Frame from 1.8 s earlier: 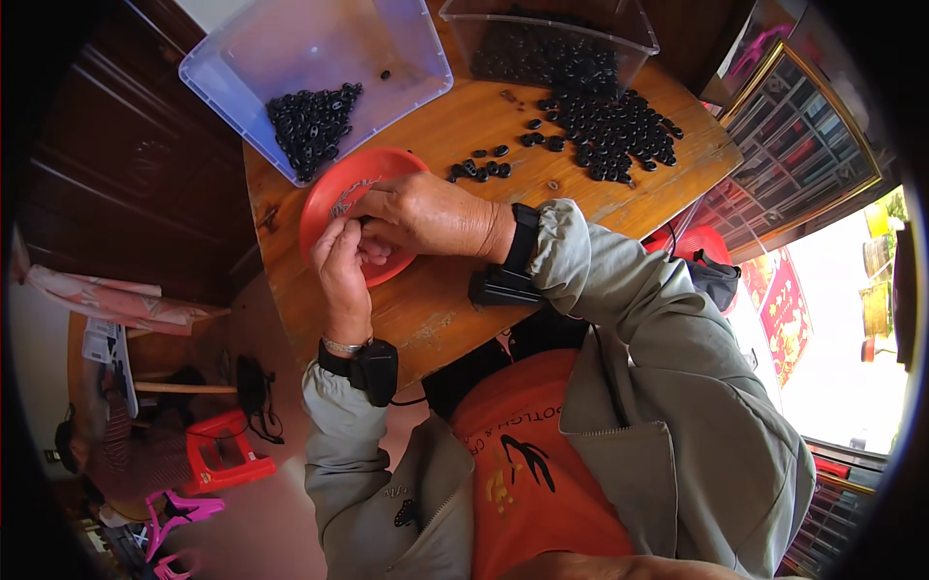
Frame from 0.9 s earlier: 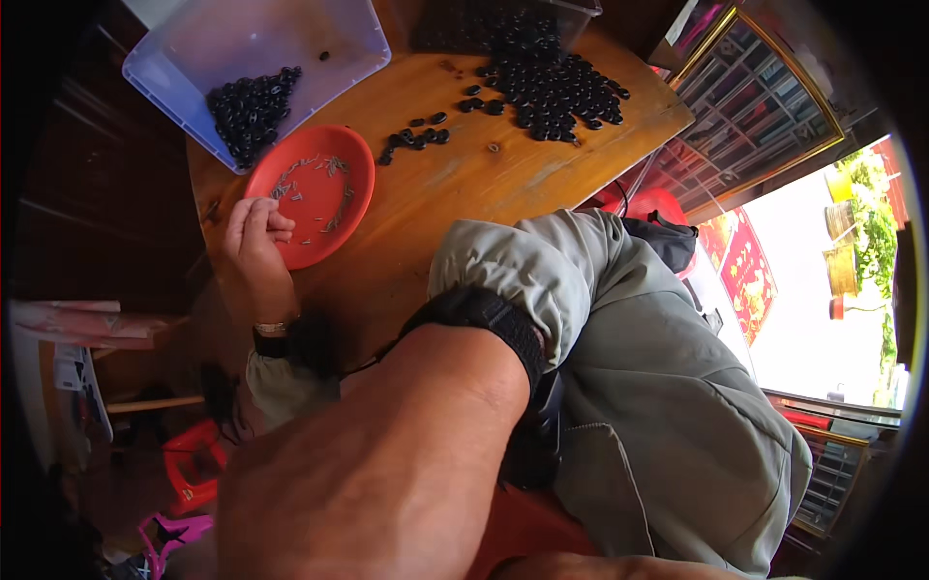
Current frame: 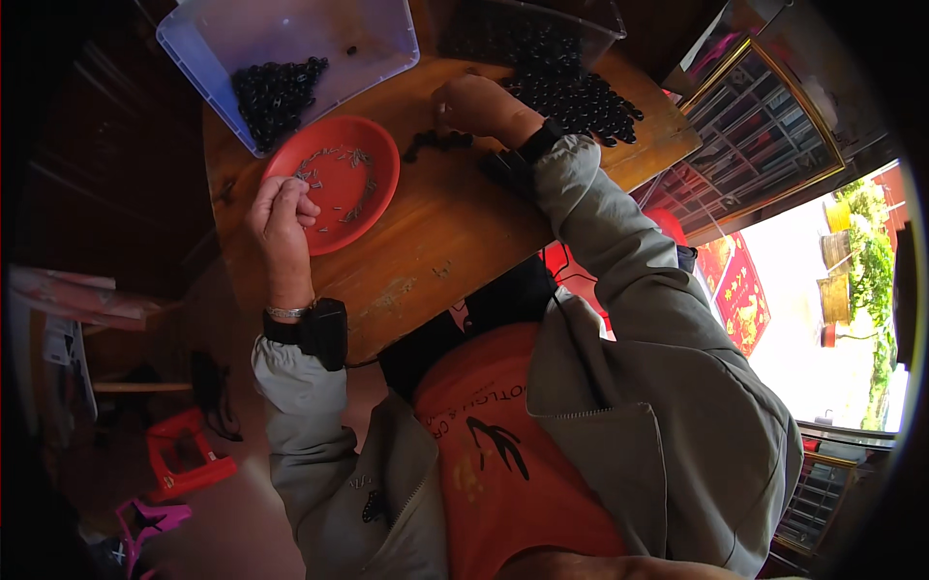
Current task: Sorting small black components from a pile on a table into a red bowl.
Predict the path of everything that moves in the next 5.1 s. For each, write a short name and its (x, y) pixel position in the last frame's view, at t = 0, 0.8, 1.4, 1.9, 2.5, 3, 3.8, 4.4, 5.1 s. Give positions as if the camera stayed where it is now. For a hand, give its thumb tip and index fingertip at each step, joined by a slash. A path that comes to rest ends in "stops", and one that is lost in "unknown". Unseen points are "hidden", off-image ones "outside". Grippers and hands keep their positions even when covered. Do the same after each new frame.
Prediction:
small black plastic ring piece: (386, 138) (288, 176) (270, 179) (279, 179) (263, 182) (258, 182) (255, 181) (300, 178) (316, 183)
tiny metal spring: hidden hidden hidden hidden hidden hidden hidden (311, 158) (315, 179)
left hand: (290, 180)/(305, 185) (291, 177)/(302, 177) (273, 178)/(281, 186) (284, 180)/(289, 188) (261, 183)/(272, 186) (260, 181)/(270, 185) (259, 179)/(268, 186) (304, 180)/(310, 186) (318, 186)/(320, 193)
right hand: (443, 124)/(446, 120) (296, 175)/(289, 166) (330, 201)/(334, 192) (342, 188)/(340, 181) (353, 156)/(346, 150) (332, 178)/(324, 176) (334, 196)/(337, 193) (326, 152)/(323, 157) (318, 176)/(322, 175)

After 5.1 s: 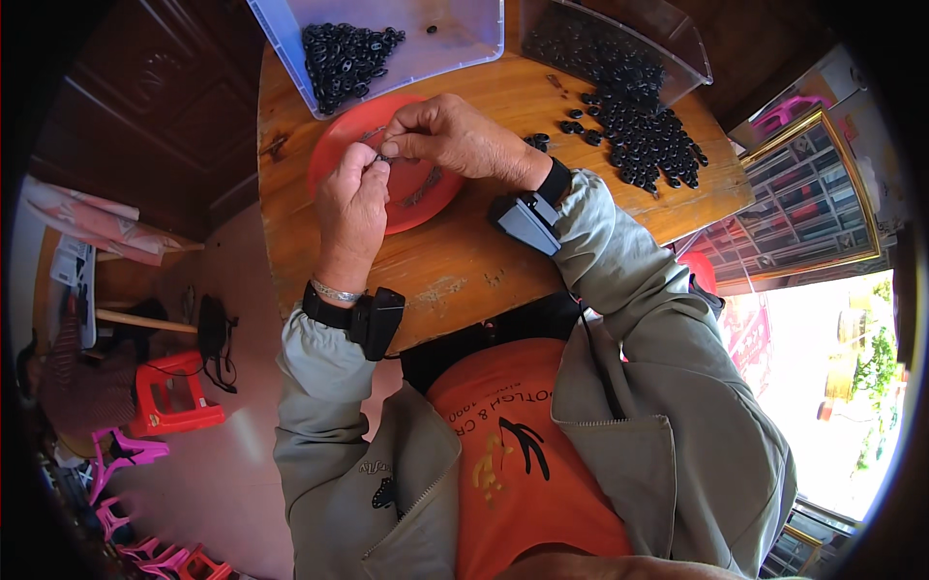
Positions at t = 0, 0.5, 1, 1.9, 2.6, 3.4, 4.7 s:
black oval plastic cap: hidden hidden hidden (420, 141) (403, 145) (393, 153) (402, 162)
left hand: (382, 162)/(382, 168) (375, 160)/(382, 169) (368, 158)/(375, 163) (387, 161)/(396, 169) (387, 162)/(391, 171) (388, 162)/(390, 178) (390, 166)/(400, 178)
right hand: (386, 152)/(389, 151) (403, 147)/(414, 136) (511, 136)/(512, 124) (432, 140)/(411, 133) (417, 147)/(398, 139) (408, 164)/(391, 149) (410, 180)/(398, 156)

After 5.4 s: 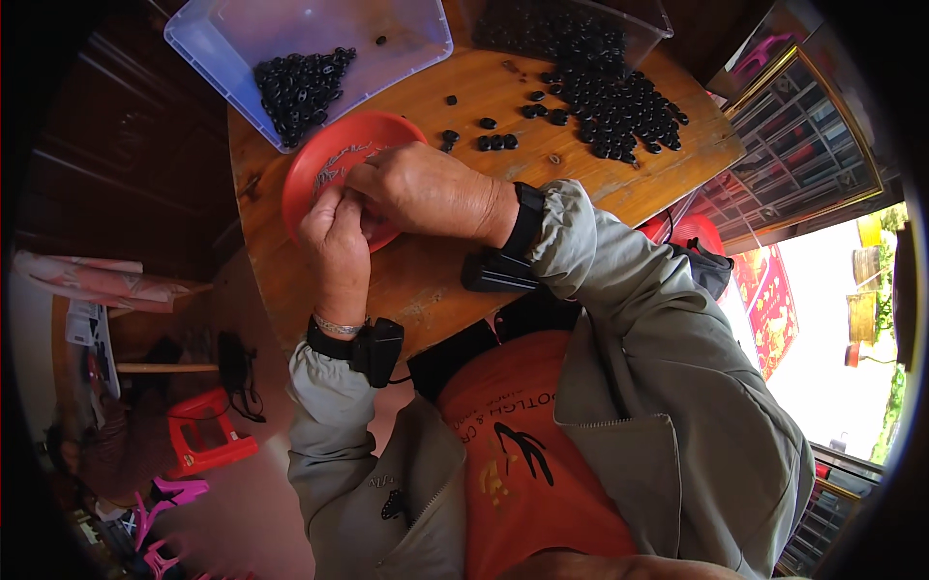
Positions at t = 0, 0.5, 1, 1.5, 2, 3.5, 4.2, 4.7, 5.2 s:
small black plastic ring piece: (450, 100) (450, 100) (450, 100) (450, 100) (450, 100) hidden hidden hidden (331, 166)
left hand: (350, 187)/(368, 200) (296, 181)/(313, 183) (285, 185)/(299, 187) (288, 183)/(299, 184) (312, 177)/(329, 181) (322, 187)/(337, 194) (326, 188)/(338, 196) (316, 188)/(331, 195) (320, 186)/(336, 181)
right hand: (372, 205)/(370, 191) outside (362, 163)/(358, 157) (349, 186)/(356, 182) (336, 164)/(332, 162) (453, 94)/(454, 92) (447, 89)/(449, 79) (440, 98)/(441, 91) (344, 162)/(337, 159)

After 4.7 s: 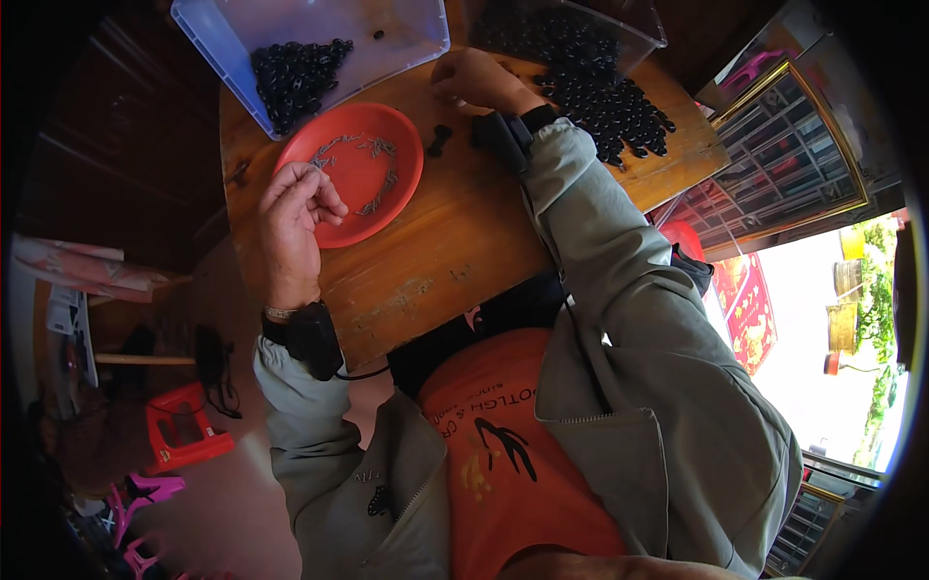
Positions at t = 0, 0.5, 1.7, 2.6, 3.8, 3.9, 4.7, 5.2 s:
small black plastic ring piece: hidden (325, 151) (321, 167) (317, 163) (334, 177) (333, 178) (305, 175) (313, 173)
black oval plastic cap: (478, 121) (478, 121) (478, 121) (478, 121) (478, 121) (478, 121) (478, 121) (416, 135)
left hand: (309, 172)/(323, 181) (314, 170)/(330, 165) (311, 173)/(315, 168) (318, 173)/(329, 174) (335, 181)/(338, 182) (335, 180)/(339, 181) (300, 176)/(307, 179) (307, 177)/(316, 178)
right hand: (434, 94)/(435, 88) (338, 148)/(332, 145) (333, 167)/(329, 166) (334, 164)/(332, 161) (347, 171)/(345, 161) (347, 173)/(345, 162) (475, 111)/(481, 103) (454, 98)/(448, 94)

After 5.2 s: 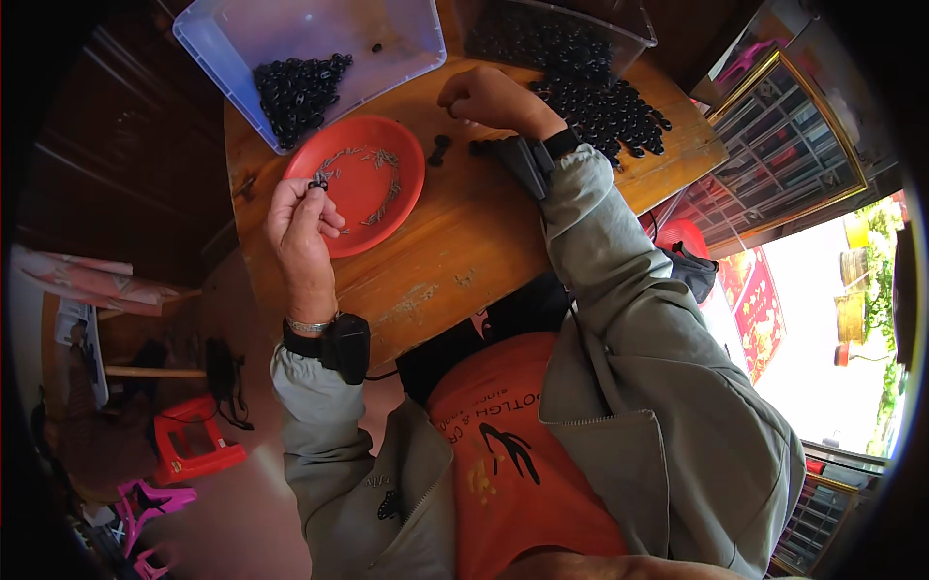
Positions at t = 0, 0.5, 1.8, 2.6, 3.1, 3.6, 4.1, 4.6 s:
small black plastic ring piece: (318, 184) (347, 187) (344, 191) (346, 189) (339, 188) hidden hidden hidden
black oval plastic cap: (417, 145) (348, 170) (354, 160) (342, 173) (339, 180) (345, 179) (346, 183) (350, 185)
left hand: (312, 189)/(322, 189) (339, 187)/(354, 185) (337, 191)/(345, 203) (340, 192)/(346, 207) (334, 191)/(341, 204) (342, 193)/(347, 204) stops
right hand: (453, 107)/(447, 104) (360, 161)/(349, 158) (371, 153)/(355, 155) (358, 175)/(347, 166) (355, 193)/(340, 177) (360, 195)/(347, 176) (360, 202)/(348, 183) (362, 203)/(348, 179)

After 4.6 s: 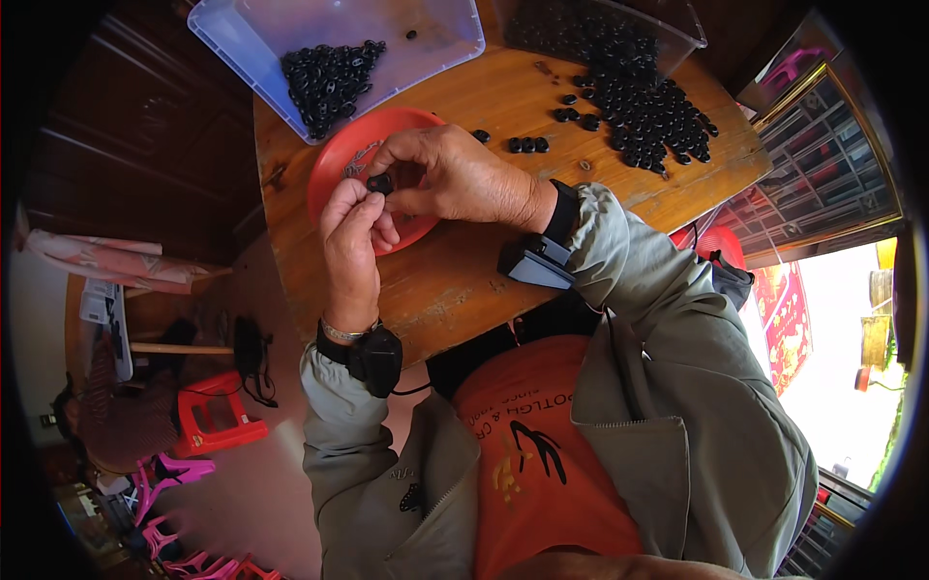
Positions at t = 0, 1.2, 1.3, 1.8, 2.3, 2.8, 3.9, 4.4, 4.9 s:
small black plastic ring piece: hidden hidden hidden hidden (466, 159) hidden (346, 178) (363, 180) (309, 184)
left hand: (375, 192)/(379, 209) (367, 187)/(382, 193) (365, 187)/(381, 195) (360, 187)/(377, 193) (343, 181)/(357, 184) (349, 182)/(363, 187) (353, 179)/(367, 186) (362, 181)/(374, 188) (306, 182)/(317, 183)
right hand: (393, 202)/(378, 177) (393, 213)/(388, 187) (393, 215)/(387, 188) (393, 200)/(380, 181) outside (481, 146)/(465, 139) (370, 177)/(367, 167) (380, 176)/(376, 168) (387, 204)/(373, 197)

